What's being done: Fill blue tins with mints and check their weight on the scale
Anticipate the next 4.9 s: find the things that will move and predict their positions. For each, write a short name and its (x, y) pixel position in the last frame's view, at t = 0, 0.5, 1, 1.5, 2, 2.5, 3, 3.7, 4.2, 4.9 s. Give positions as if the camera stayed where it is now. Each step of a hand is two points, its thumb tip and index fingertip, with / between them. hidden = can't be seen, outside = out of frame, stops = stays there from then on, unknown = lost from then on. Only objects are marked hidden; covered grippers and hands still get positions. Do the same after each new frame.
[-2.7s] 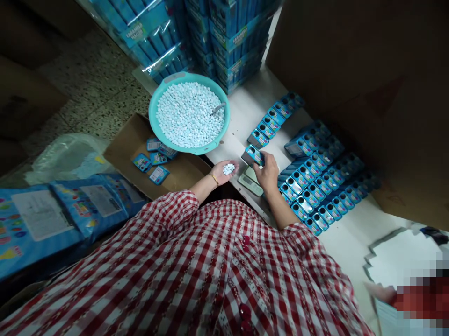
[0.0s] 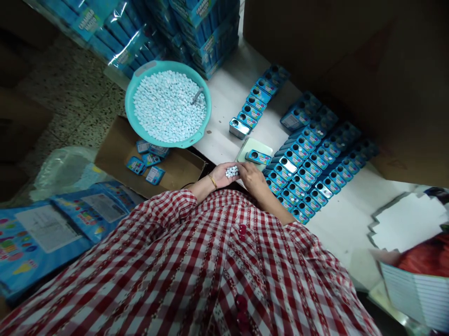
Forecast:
blue mint tin: (258, 158) (258, 158) (257, 157) (237, 146) (231, 134) stops
blue mint tin: (295, 116) (295, 116) (295, 116) (295, 116) (292, 115) (263, 143) (257, 154) stops
handful of white mints: (232, 172) (231, 166) (208, 164) (204, 165) (205, 162) (213, 163) (219, 177) (216, 181) (227, 169) (218, 181)
left hand: (236, 164)/(243, 162) (233, 159)/(239, 158) (210, 157)/(215, 153) (205, 158)/(210, 153) (205, 155)/(211, 151) (215, 157)/(220, 153) (223, 169)/(231, 164) (221, 173)/(226, 172) (229, 161)/(236, 160) (224, 173)/(231, 171)
right hand: (240, 173)/(235, 166) (258, 156)/(254, 153) (267, 159)/(272, 149) (241, 153)/(243, 143) (286, 123)/(288, 118) (271, 150)/(265, 145) (227, 179)/(220, 170) (223, 184)/(219, 182) (254, 156)/(250, 152) (224, 184)/(221, 183)

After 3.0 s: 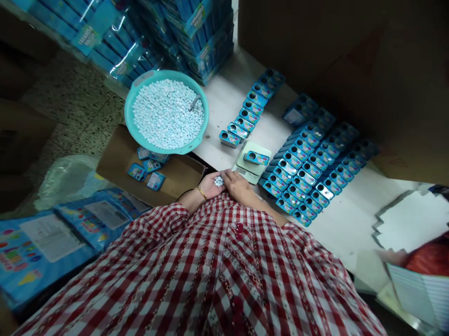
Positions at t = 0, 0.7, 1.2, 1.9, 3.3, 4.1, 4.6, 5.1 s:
blue mint tin: (257, 159) (257, 159) (257, 159) (257, 159) (227, 150) (223, 146) stops
blue mint tin: (295, 113) (295, 113) (295, 113) (295, 113) (295, 113) (285, 121) (250, 159) (254, 159)
handful of white mints: (219, 181) (216, 186) (227, 173) (218, 185) (209, 175) (207, 177) (222, 175) (216, 186)
left hand: (222, 173)/(230, 169) (221, 178)/(226, 176) (228, 166)/(236, 164) (224, 177)/(231, 175) (212, 167)/(214, 168) (211, 168)/(213, 168) (224, 167)/(231, 165) (222, 177)/(228, 175)
right hand: (227, 183)/(220, 175) (223, 188)/(219, 187) (254, 159)/(249, 156) (224, 188)/(221, 187) (228, 158)/(229, 148) (294, 124)/(291, 122) (244, 169)/(240, 163) (222, 188)/(219, 185)

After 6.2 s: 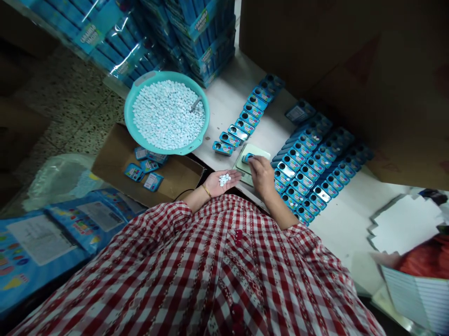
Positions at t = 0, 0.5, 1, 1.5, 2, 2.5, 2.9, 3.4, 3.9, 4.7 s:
blue mint tin: (251, 160) (251, 160) (251, 160) (254, 160) (215, 156) stops
blue mint tin: (300, 112) (300, 112) (300, 112) (300, 112) (300, 112) (297, 111) (276, 138) (256, 161) stops
handful of white mints: (224, 179) (217, 188) (220, 188) (218, 183) (209, 174) (204, 173) (217, 175) (221, 184) (218, 191) (224, 185)
left hand: (228, 171)/(236, 170) (223, 179)/(231, 178) (227, 180)/(235, 177) (222, 175)/(226, 175) (213, 167)/(214, 165) (210, 167)/(212, 163) (221, 168)/(225, 167) (225, 175)/(231, 174) (224, 182)/(225, 182) (227, 178)/(235, 177)
right hand: (247, 165)/(242, 161) (225, 189)/(221, 188) (224, 191)/(222, 190) (255, 166)/(259, 153) (219, 163)/(217, 156) (303, 116)/(310, 104) (279, 144)/(283, 132) (229, 186)/(224, 180) (224, 192)/(220, 189) (255, 160)/(250, 157)

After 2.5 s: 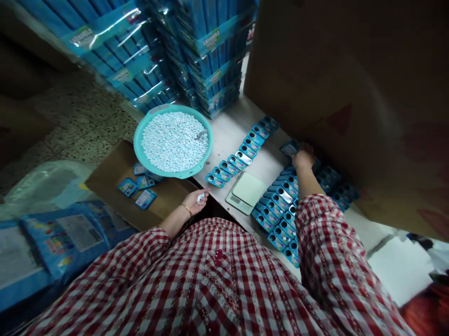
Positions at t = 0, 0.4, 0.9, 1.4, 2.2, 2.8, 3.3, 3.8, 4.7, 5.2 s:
blue mint tin: (290, 149) (271, 174) (252, 195) (252, 195) (252, 195) (252, 195) (252, 195) (252, 195) (253, 193) (245, 198)
handful of white mints: (201, 198) (213, 201) (216, 211) (211, 218) (219, 212) (213, 219) (219, 207) (214, 214) (215, 209) (223, 199)
left hand: (206, 192)/(209, 189) (218, 195)/(222, 194) (221, 202)/(227, 202) (218, 209)/(220, 209) (222, 205)/(230, 205) (221, 208)/(228, 206) (225, 198)/(234, 199) (222, 204)/(231, 202) (221, 201)/(228, 203) (228, 190)/(234, 191)
right hand: (295, 153)/(301, 144) (274, 178)/(278, 167) (224, 215)/(219, 207) (218, 219)/(214, 216) (251, 190)/(246, 186) (219, 219)/(214, 218) (245, 194)/(240, 191) (218, 219)/(215, 216) (253, 195)/(258, 183) (249, 202)/(249, 186)

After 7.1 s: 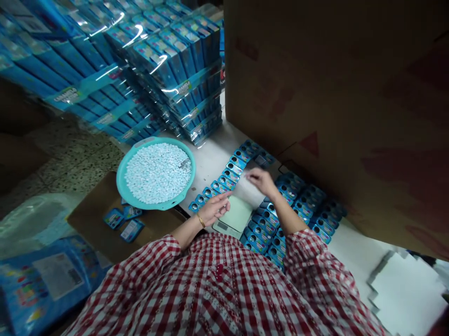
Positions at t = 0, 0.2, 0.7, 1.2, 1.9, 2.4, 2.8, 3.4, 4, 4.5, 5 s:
blue mint tin: hidden hidden (248, 249) (248, 249) (248, 249) (251, 249) (232, 228) (235, 223) (235, 223) (227, 224) (228, 218)
handful of white mints: (199, 232) (201, 232) (204, 232) (192, 237) (194, 228) (204, 239) (198, 245) (195, 243) (194, 240) (211, 224) (220, 215)
left hand: (231, 200)/(233, 194) (223, 202)/(226, 199) (215, 223)/(216, 221) (201, 226)/(202, 225) (201, 218)/(202, 217) (212, 228)/(214, 232) (203, 233)/(206, 237) (198, 232)/(203, 233) (197, 228)/(202, 229) (213, 213)/(219, 214) (224, 207)/(229, 204)
right hand: (246, 177)/(244, 178) (266, 155)/(263, 151) (245, 203)/(242, 197) (235, 194)/(233, 194) (272, 180)/(269, 176) (249, 254)/(248, 249) (235, 232)/(231, 226) (256, 250)/(253, 242) (243, 236)/(251, 223) (233, 233)/(229, 218) (225, 231)/(219, 222)

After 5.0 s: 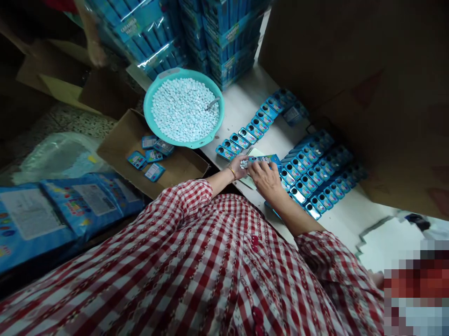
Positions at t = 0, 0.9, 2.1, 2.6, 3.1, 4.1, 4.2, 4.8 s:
blue mint tin: (257, 162) (259, 163) (262, 165) (262, 165) (260, 163) (267, 169) (267, 169) (262, 163)
handful of white mints: (244, 163) (215, 168) (216, 170) (225, 173) (231, 171) (248, 167) (250, 167) (231, 169)
left hand: (249, 157)/(254, 154) (216, 158)/(220, 160) (219, 161)/(222, 165) (227, 164)/(234, 164) (234, 163)/(240, 163) (251, 159)/(257, 158) (251, 159)/(257, 159) (233, 160)/(238, 162)
right hand: (255, 171)/(248, 165) (255, 163)/(257, 153) (292, 167)/(291, 164) (285, 172)/(281, 167) (261, 170)/(262, 159) (268, 179)/(263, 166) (268, 179)/(263, 167) (265, 168)/(267, 160)

